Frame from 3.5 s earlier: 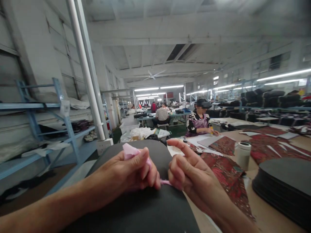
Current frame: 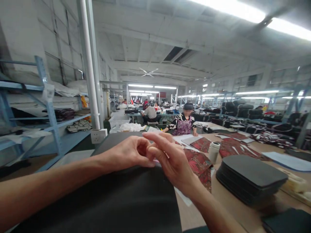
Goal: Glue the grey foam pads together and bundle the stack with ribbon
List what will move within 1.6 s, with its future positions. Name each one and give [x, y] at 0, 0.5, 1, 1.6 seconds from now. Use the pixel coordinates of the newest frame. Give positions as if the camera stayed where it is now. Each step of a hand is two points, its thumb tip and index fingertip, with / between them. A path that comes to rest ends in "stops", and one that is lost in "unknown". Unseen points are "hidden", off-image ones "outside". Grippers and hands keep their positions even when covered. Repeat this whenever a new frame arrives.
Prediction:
pink fabric ribbon: [156, 162] [144, 149] [145, 157] [148, 165]
left hand: [155, 167]/[155, 158] [155, 160]/[147, 161] [154, 161]/[146, 156] [147, 162]/[145, 150]
right hand: [151, 150]/[142, 135] [151, 149]/[143, 131] [151, 152]/[157, 157] [152, 155]/[150, 155]

